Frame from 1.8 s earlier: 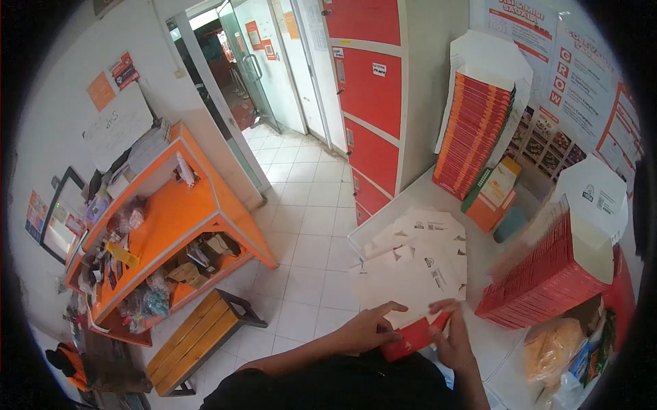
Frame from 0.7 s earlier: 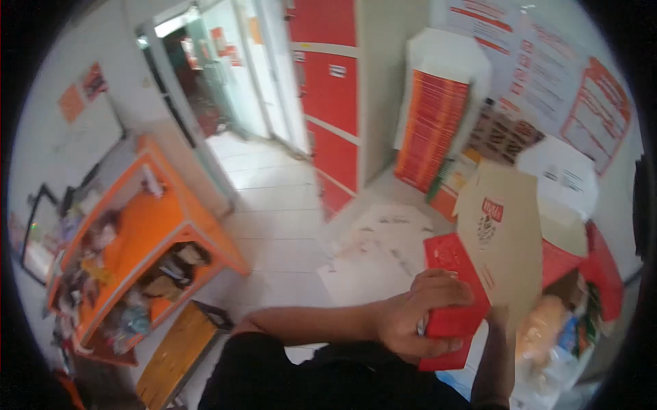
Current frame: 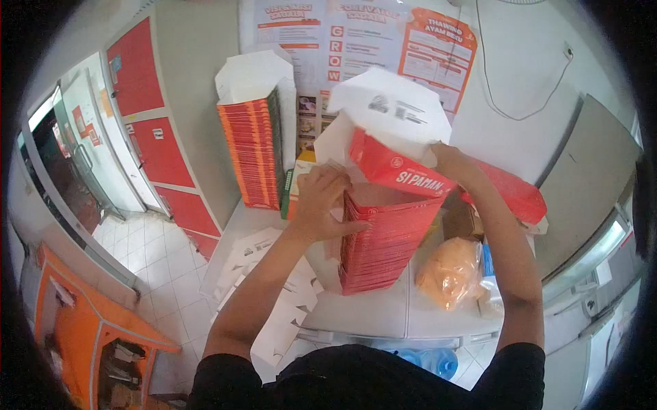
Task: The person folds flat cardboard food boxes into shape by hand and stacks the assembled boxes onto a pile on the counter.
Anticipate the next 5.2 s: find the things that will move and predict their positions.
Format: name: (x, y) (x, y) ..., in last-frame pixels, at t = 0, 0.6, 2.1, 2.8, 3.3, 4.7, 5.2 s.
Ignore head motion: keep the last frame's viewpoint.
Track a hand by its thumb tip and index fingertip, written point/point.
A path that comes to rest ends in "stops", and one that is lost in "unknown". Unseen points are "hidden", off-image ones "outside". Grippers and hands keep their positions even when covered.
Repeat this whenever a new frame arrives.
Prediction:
red and white cardboard food box: (390, 143) (391, 165) (394, 177) stops
red and white cardboard food box: (282, 302) (282, 302) (263, 297) (236, 301) hidden (246, 309) (233, 317)
left hand: (367, 226)/(353, 187) (371, 225)/(358, 201) (255, 289)/(263, 285) (225, 289)/(228, 278) (274, 310)/(275, 302) (254, 324)/(253, 310) (258, 324)/(243, 293)
right hand: (419, 171)/(423, 152) (432, 172)/(430, 161) (264, 324)/(261, 303) (260, 328)/(260, 289) (267, 308)/(268, 291) (295, 323)/(295, 295) (268, 343)/(266, 324)

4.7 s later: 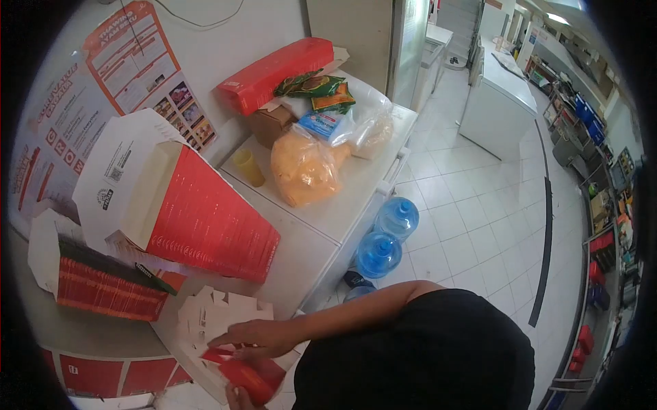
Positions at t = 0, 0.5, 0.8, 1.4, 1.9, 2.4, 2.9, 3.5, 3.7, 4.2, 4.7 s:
red and white cardboard food box: (249, 371) (253, 389) (216, 377) (193, 375) (205, 406) (265, 373) (243, 382) (127, 353) (90, 221) (134, 166) (137, 187)
left hand: (245, 390)/(232, 382) (233, 396)/(201, 392) outside outside/(201, 402) (206, 408)/(216, 400) (272, 397)/(262, 389) (249, 398)/(207, 406) (177, 364)/(105, 407) (131, 274)/(39, 302) (163, 253)/(129, 250) (165, 258)/(140, 257)
right hand: (243, 365)/(216, 350) (258, 396)/(239, 386) (236, 388)/(207, 357) outside/(224, 406) (234, 407)/(227, 405) (243, 383)/(239, 370) (236, 382)/(248, 376) (97, 303)/(79, 251) (96, 191)/(94, 157) (168, 153)/(162, 134) (172, 136)/(164, 131)

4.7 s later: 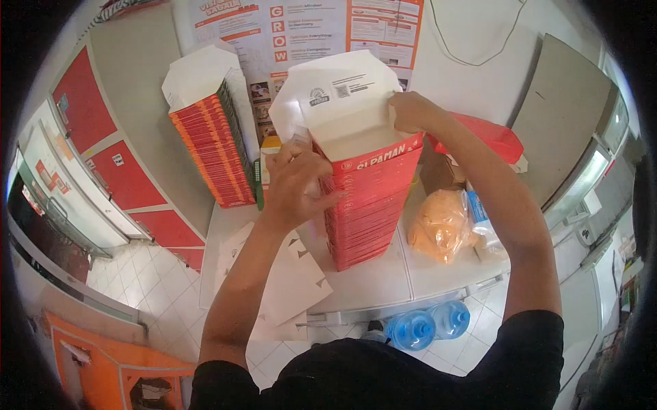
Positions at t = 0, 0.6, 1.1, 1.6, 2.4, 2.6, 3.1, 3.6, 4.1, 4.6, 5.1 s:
red and white cardboard food box: (289, 282) (281, 278) (275, 279) (266, 253) (258, 297) (251, 305) (279, 341) (269, 338) (237, 291) (243, 263) (249, 299)
left hand: (340, 196)/(324, 175) (317, 310)/(312, 280) (291, 314)/(294, 295) (282, 294)/(277, 275) (248, 309)/(254, 298) (251, 316)/(253, 306) (262, 351)/(243, 331) (237, 336)/(211, 316) (216, 315)/(212, 304) (217, 303)/(228, 291) (225, 296)/(232, 285)
right hand: (403, 123)/(397, 111) (376, 124)/(387, 119) (314, 308)/(317, 297) (287, 267)/(285, 249) (265, 317)/(258, 293) (274, 326)/(261, 302) (295, 352)/(280, 337) (296, 354)/(282, 324) (263, 314)/(260, 294) (250, 317)/(253, 306) (252, 308)/(255, 292)

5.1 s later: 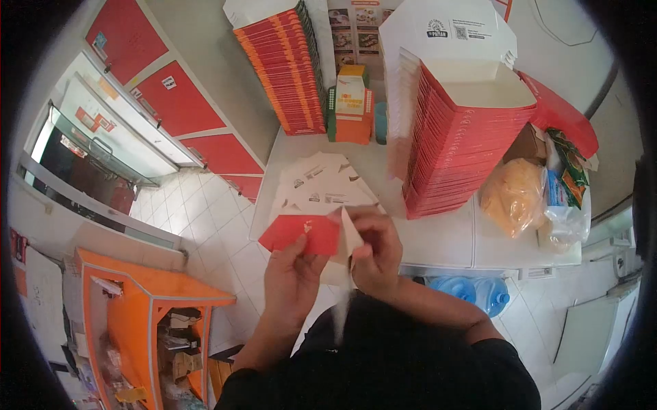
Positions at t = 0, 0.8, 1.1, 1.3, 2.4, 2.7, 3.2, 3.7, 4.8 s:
red and white cardboard food box: (320, 241) (347, 275) (345, 299) (336, 266) (467, 49) (469, 57) (470, 77) stops
red and white cardboard food box: (326, 200) (326, 200) (326, 200) (326, 200) (326, 200) (326, 200) (326, 200) (325, 226) (326, 214)
left hand: (294, 236)/(304, 222) (338, 291)/(337, 286) (349, 302)/(338, 265) (353, 286)/(321, 248) (456, 123)/(431, 84) (455, 127)/(439, 98) (436, 162)/(407, 111) (350, 255)/(344, 237) (281, 196)/(296, 195)
right hand: (335, 257)/(341, 237) (363, 267)/(360, 242) (362, 297)/(367, 294) (354, 264)/(360, 270) (505, 85)/(496, 58) (505, 74)/(498, 50) (499, 72)/(499, 69) (526, 25)/(533, 38) (350, 224)/(359, 191)

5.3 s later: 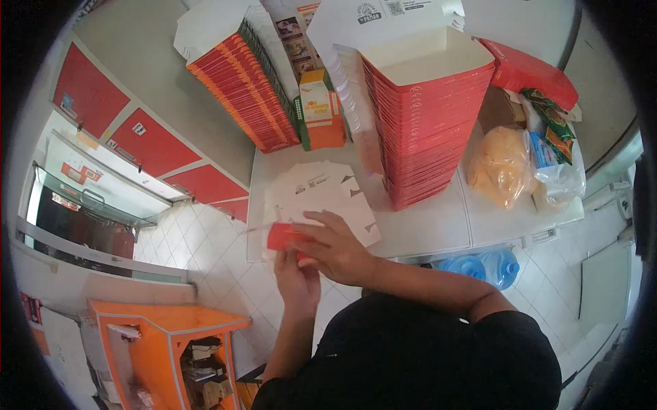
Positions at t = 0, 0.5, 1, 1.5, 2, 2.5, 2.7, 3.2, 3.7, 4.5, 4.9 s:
red and white cardboard food box: (287, 238) (329, 284) (334, 305) (293, 257) (291, 266) (340, 278) (363, 272) (385, 312) (330, 245) (409, 33) (409, 32)
left hand: (292, 247)/(295, 234) (323, 301)/(319, 283) (323, 304)/(300, 280) (274, 291)/(273, 279) (291, 269)/(279, 258) (347, 273)/(349, 262) (366, 303)/(364, 290) (387, 320)/(362, 289) (392, 282)/(356, 245) (397, 106)/(371, 73) (409, 107)/(391, 86)
right hand: (305, 264)/(293, 237) (344, 287)/(321, 261) (349, 315)/(334, 292) (341, 235)/(344, 215) (318, 272)/(327, 262) (366, 279)/(358, 259) (380, 274)/(366, 249) (408, 304)/(402, 297) (384, 202)/(371, 186) (456, 52)/(442, 27) (464, 38)/(449, 20)

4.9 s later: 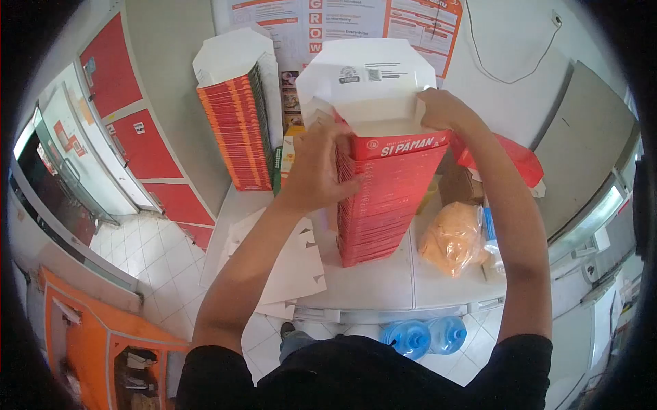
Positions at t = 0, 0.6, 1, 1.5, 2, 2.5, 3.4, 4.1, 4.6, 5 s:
red and white cardboard food box: (382, 113) (381, 126) (383, 132) stops
red and white cardboard food box: (291, 261) (285, 256) (277, 254) (246, 278) (253, 289) (305, 329) (268, 290) (263, 307) (270, 298) (298, 328)
left hand: (360, 177)/(348, 158) (328, 257)/(305, 240) (297, 264)/(292, 261) (251, 279)/(258, 270) (272, 306)/(272, 290) (301, 332)/(278, 310) (250, 328)/(245, 317) (250, 305)/(255, 296) (285, 303)/(288, 303) (299, 338)/(282, 317)
right hand: (429, 122)/(422, 104) (397, 113)/(413, 115) (373, 180)/(388, 153) (273, 311)/(259, 274) (280, 311)/(271, 284) (324, 331)/(304, 316) (308, 280)/(306, 264) (286, 320)/(288, 306) (288, 308)/(279, 284) (309, 322)/(308, 311)

